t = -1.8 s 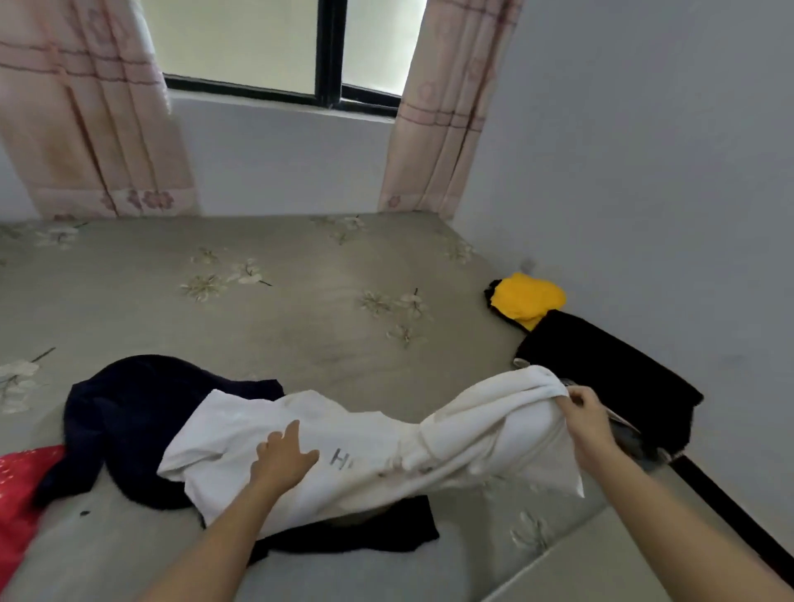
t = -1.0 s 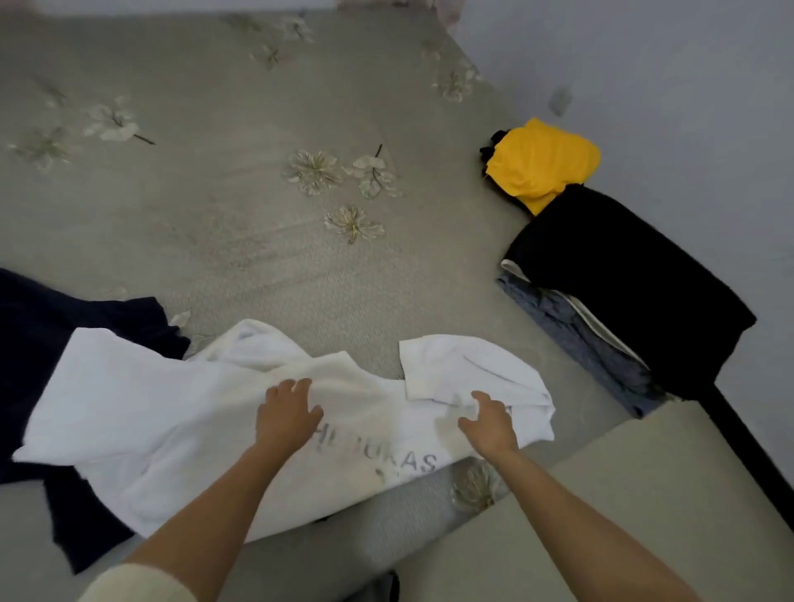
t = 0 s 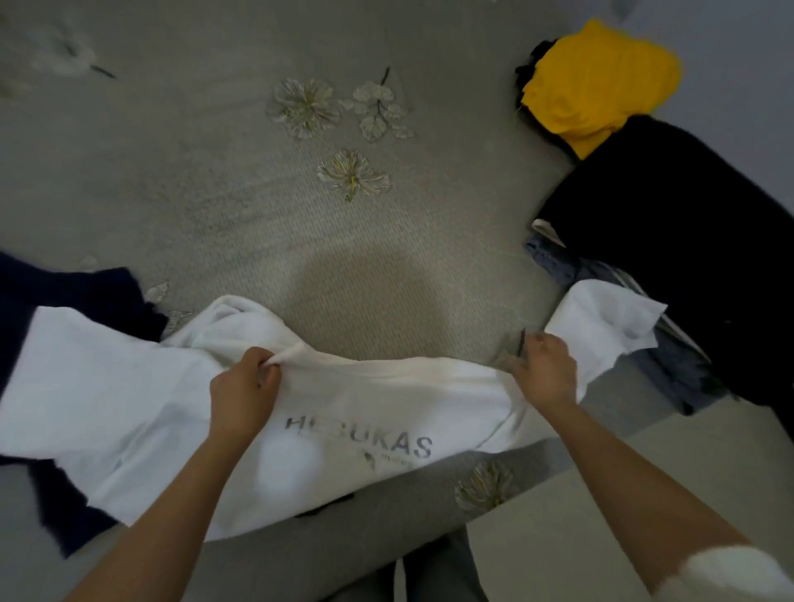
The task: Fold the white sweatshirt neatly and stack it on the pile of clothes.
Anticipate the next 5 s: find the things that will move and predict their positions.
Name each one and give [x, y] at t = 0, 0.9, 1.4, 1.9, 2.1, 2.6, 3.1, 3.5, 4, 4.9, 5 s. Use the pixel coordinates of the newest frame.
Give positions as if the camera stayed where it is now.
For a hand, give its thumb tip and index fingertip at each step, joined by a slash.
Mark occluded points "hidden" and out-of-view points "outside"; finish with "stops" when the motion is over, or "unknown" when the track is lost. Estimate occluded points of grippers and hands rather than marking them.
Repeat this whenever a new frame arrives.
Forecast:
white sweatshirt: [329, 416] [452, 445] hidden hidden hidden [330, 197] [333, 248] [356, 235] [351, 234] [364, 324] [367, 326]

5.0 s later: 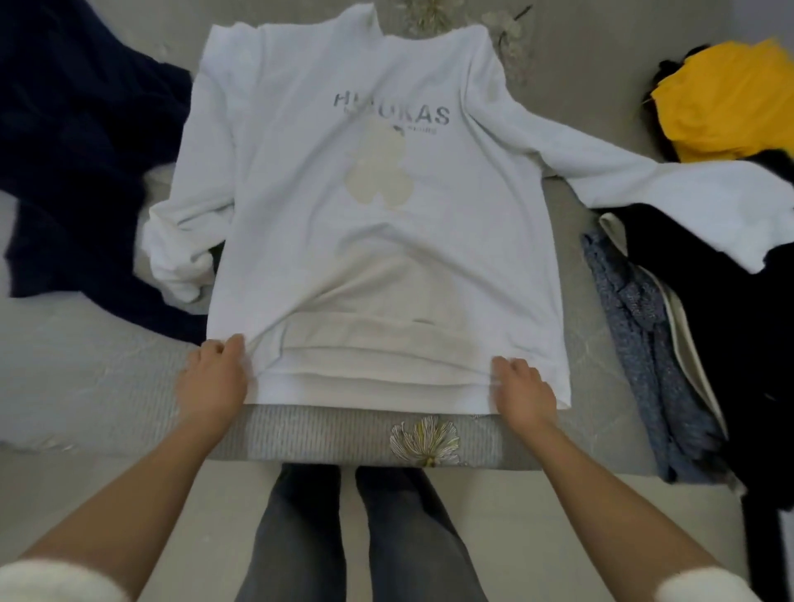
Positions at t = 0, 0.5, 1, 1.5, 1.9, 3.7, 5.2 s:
white sweatshirt: [387, 230] [380, 239] [378, 250] [391, 244] [414, 235] [367, 255] [392, 233]
left hand: [230, 371]/[231, 346] [175, 391]/[186, 379] [316, 316]/[316, 300] [412, 273]/[401, 261] [408, 260]/[397, 249] [236, 296]/[257, 300] [342, 233]/[345, 232]
right hand: [504, 383]/[499, 358] [580, 446]/[567, 436] [716, 273]/[751, 265] [727, 234]/[741, 239] outside [508, 223]/[505, 204] [559, 222]/[550, 209]

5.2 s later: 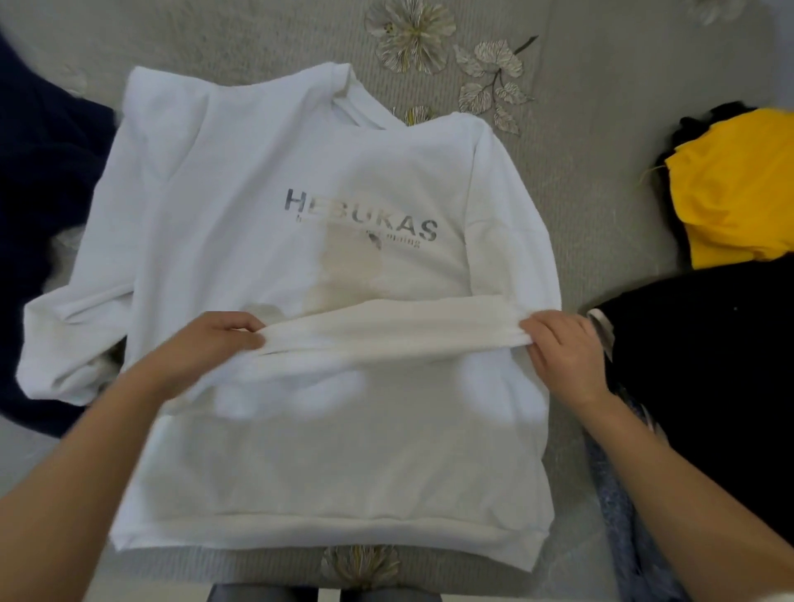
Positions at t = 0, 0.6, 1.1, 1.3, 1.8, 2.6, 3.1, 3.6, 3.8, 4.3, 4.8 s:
white sweatshirt: [341, 323] [339, 320] [368, 320] [397, 319] [396, 317] [354, 312] [343, 330] [337, 330] [321, 334] [242, 404] [342, 338]
left hand: [270, 342]/[271, 347] [232, 324]/[220, 347] [453, 228]/[442, 230] [476, 213]/[469, 220] [498, 182]/[492, 185] [379, 344]/[342, 302] [193, 401]/[187, 397] [97, 378]/[81, 378] [22, 357]/[32, 349] [137, 376]/[118, 338] [208, 414]/[203, 366]
right hand: [535, 332]/[524, 318] [548, 330]/[544, 310] [536, 327]/[530, 317] [557, 325]/[549, 317] [554, 337]/[549, 328] [458, 343]/[470, 309] [394, 387]/[406, 356] [322, 412]/[329, 363] [317, 408]/[329, 365] [415, 365]/[420, 352] [356, 414]/[404, 370]

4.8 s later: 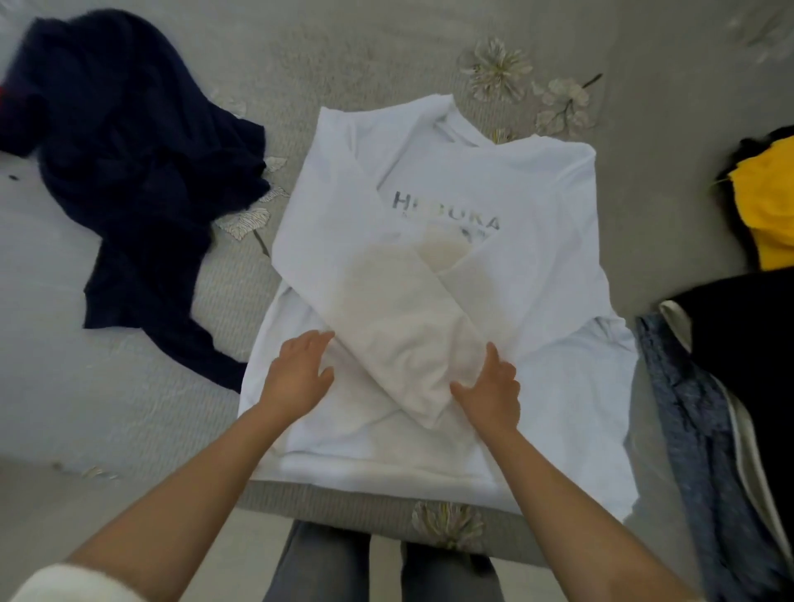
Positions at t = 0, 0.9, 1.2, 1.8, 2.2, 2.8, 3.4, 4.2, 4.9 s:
white sweatshirt: [440, 310] [443, 310] [454, 281] [443, 289] [449, 273] [449, 267] [461, 245] [451, 317] [451, 320]
left hand: [332, 362]/[327, 325] [368, 319]/[361, 299] [391, 156]/[385, 155] [323, 129]/[317, 126] [409, 123]/[401, 119] [418, 103]/[407, 104] [420, 91]/[422, 98] [345, 316]/[357, 284] [358, 202]/[350, 162]
right hand: [450, 378]/[491, 344] [541, 302]/[544, 300] [560, 167]/[579, 150] [590, 179]/[597, 181] [560, 163]/[563, 166] [554, 146]/[565, 137] [574, 151]/[576, 147] [577, 305]/[566, 306] [567, 236]/[578, 222]

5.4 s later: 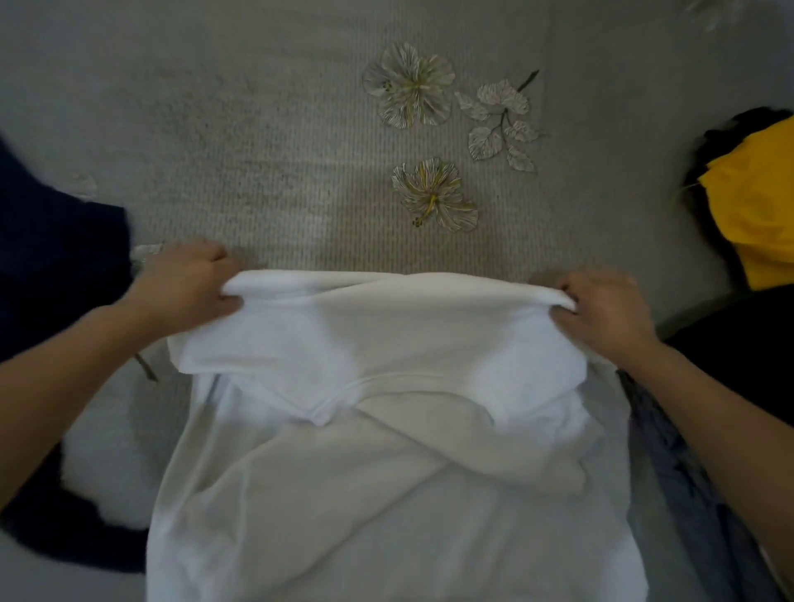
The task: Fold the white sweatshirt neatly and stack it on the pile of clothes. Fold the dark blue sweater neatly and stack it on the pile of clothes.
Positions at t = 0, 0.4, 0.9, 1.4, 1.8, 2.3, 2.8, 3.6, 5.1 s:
white sweatshirt: [397, 434] [404, 506] [401, 529] [404, 532] [271, 599] [269, 525] [287, 504] outside outside
left hand: [233, 295]/[230, 272] [183, 468]/[175, 437] [261, 585]/[247, 535] outside/[336, 551] [168, 543]/[224, 526] [126, 544]/[89, 495] [186, 595]/[228, 539] outside unknown
right hand: [553, 300]/[564, 295] [614, 475]/[617, 449] [578, 514]/[622, 493] [630, 555]/[641, 510] outside outside/[330, 553] outside/[362, 568] outside unknown

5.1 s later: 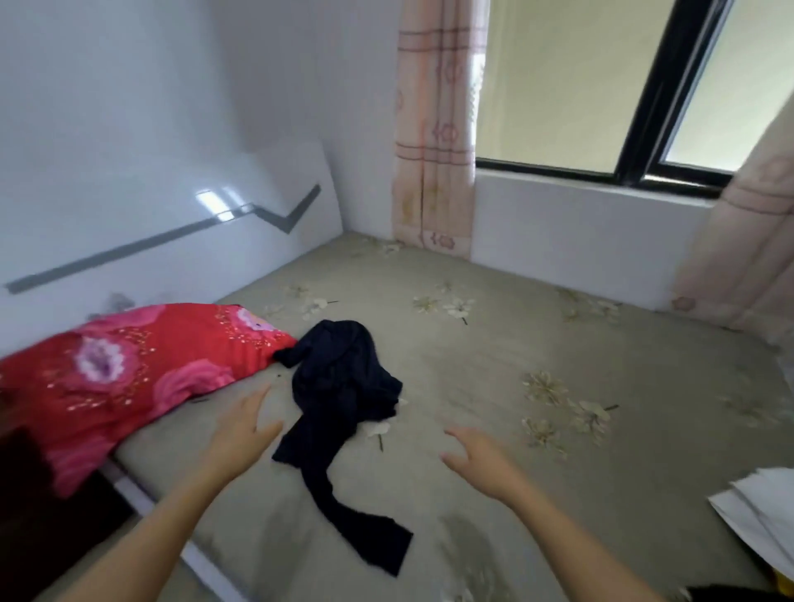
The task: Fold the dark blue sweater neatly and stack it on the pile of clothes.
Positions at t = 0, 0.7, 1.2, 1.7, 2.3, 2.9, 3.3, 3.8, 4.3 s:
dark blue sweater: [337, 391] [337, 391] [337, 391] [337, 391] [337, 391] [332, 373] [350, 356] [338, 337] [360, 329]
left hand: [279, 421]/[265, 385] [84, 422]/[84, 400] [161, 365]/[157, 362] [227, 376]/[234, 376] [255, 401]/[260, 404] [286, 377]/[295, 374] [304, 352]/[321, 332] [288, 275]/[289, 277] [309, 214]/[314, 213]
right hand: [440, 452]/[443, 425] [260, 386]/[265, 364] [273, 356]/[282, 344] [297, 391]/[314, 390] [319, 407]/[347, 400] [341, 368]/[336, 366] [345, 281]/[332, 273] [348, 238]/[334, 234] [398, 277]/[385, 273]

